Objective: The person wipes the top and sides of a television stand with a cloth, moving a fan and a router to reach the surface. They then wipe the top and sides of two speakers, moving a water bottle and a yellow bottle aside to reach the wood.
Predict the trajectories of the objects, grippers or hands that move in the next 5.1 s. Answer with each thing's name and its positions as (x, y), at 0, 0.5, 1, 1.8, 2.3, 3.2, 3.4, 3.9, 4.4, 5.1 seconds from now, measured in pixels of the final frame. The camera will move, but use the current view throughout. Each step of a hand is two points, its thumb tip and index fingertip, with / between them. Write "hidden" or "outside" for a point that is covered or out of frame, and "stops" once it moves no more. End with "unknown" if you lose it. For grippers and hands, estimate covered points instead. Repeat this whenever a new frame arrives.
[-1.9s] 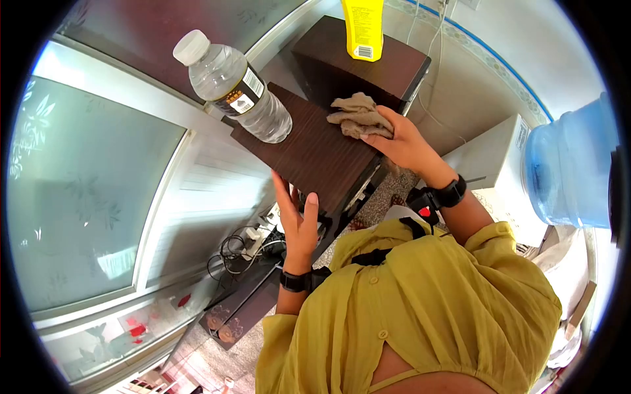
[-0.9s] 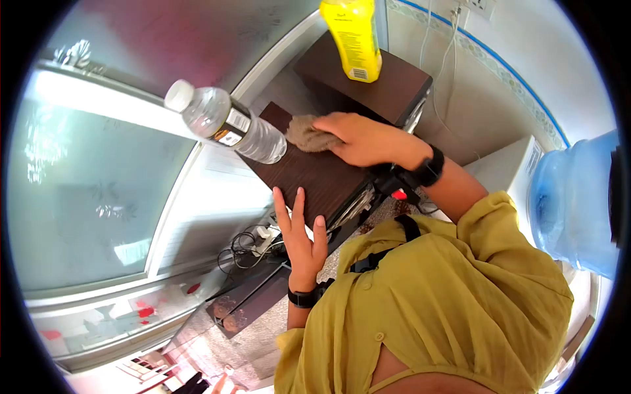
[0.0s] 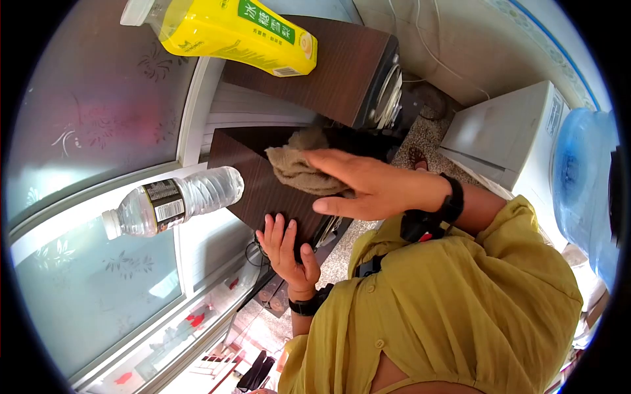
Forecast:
brown cloth: (301, 165) (371, 153) (327, 146) (317, 133) (267, 134) (283, 140) (246, 133) (296, 146) (370, 150) (458, 84)
right hand: (324, 200)/(305, 154) (373, 160)/(367, 148) (340, 161)/(332, 145) (325, 140)/(323, 134) (293, 147)/(280, 141) (303, 164)/(293, 143) (256, 159)/(259, 138) (301, 163)/(299, 147) (432, 138)/(371, 78) (504, 117)/(446, 10)

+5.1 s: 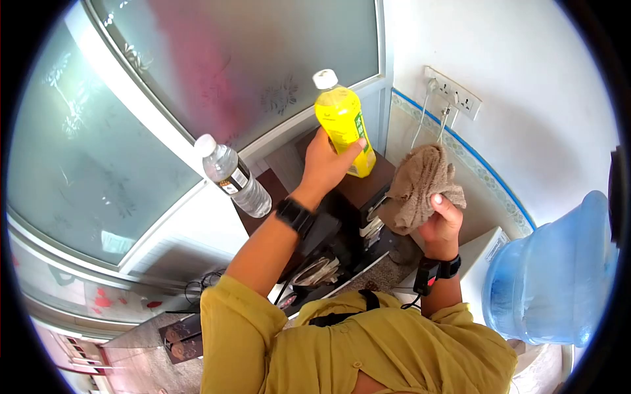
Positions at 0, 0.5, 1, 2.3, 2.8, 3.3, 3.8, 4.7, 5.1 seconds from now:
brown cloth: (420, 187) (426, 187) (358, 212) (296, 262) (299, 246) (293, 247) (375, 166) (320, 149) (309, 135)
yellow drink bottle: (344, 126) (338, 241) (277, 286) (241, 236) (238, 232) (242, 246) (237, 259) (265, 251) (271, 249)
left hand: (362, 144)/(344, 127) (326, 275)/(311, 229) (270, 311)/(259, 272) (246, 269)/(227, 231) (223, 248)/(222, 227) (272, 281)/(263, 259) (264, 279)/(235, 232) (273, 275)/(270, 248) (283, 276)/(276, 248)
right hand: (434, 197)/(427, 161) (424, 224)/(417, 187) (364, 222)/(362, 200) (265, 287)/(260, 263) (266, 277)/(263, 240) (259, 270)/(252, 241) (343, 161)/(355, 160) (321, 162)/(317, 161) (304, 147)/(302, 141)

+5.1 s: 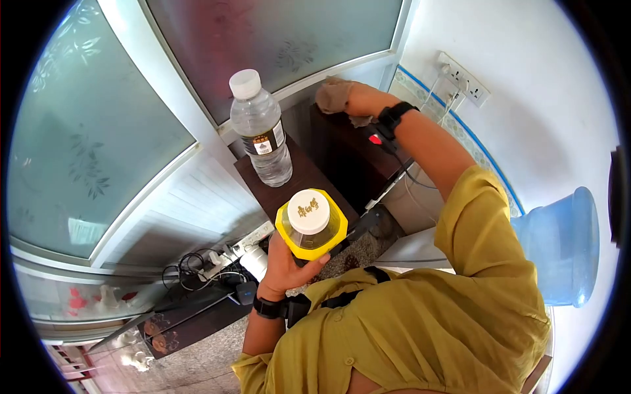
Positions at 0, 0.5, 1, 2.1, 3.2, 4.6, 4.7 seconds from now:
brown cloth: (337, 98) (407, 150) (374, 143) (392, 145) (438, 151) (403, 119) (400, 115)
yellow drink bottle: (311, 225) (311, 222) (305, 227) (301, 225) (284, 224) (377, 97) (377, 97)
left hand: (328, 256)/(317, 224) (330, 255)/(317, 225) (322, 259)/(311, 218) (328, 255)/(301, 206) (316, 250)/(278, 209) (393, 194)/(390, 165) (395, 196)/(398, 167)
right hand: (331, 110)/(328, 103) (404, 161)/(394, 139) (381, 166)/(365, 140) (400, 167)/(392, 147) (438, 159)/(442, 140) (405, 127)/(398, 112) (402, 122)/(394, 108)

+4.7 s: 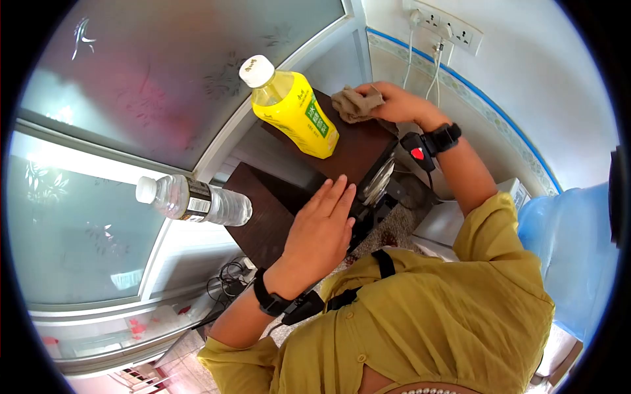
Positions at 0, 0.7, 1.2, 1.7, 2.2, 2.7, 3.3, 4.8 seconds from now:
brown cloth: (356, 104) (336, 88) (393, 125) (336, 211) (269, 169) (310, 193) (354, 257) (359, 229)
left hand: (349, 222)/(347, 186) (354, 227)/(349, 189) (354, 231)/(346, 193) (280, 278)/(279, 261) (279, 288)/(277, 275) (280, 288)/(278, 275) (280, 287)/(280, 275) (262, 295)/(261, 290)
right hand: (359, 114)/(347, 98) (337, 98)/(327, 90) (396, 140)/(389, 124) (357, 226)/(327, 192) (274, 161)/(247, 159) (317, 196)/(315, 190) (381, 251)/(366, 244) (365, 238)/(362, 213)

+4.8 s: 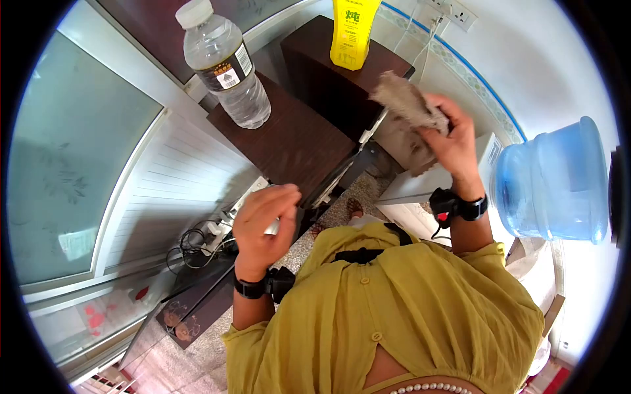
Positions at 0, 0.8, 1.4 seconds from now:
brown cloth: (411, 114) (327, 160) (388, 93)
clear water bottle with black label: (226, 67) (226, 67) (220, 79)
left hand: (289, 206)/(294, 195) (229, 170)/(201, 145) (266, 111)/(233, 96)
right hand: (416, 124)/(417, 97) (341, 181)/(334, 148) (361, 52)/(391, 26)

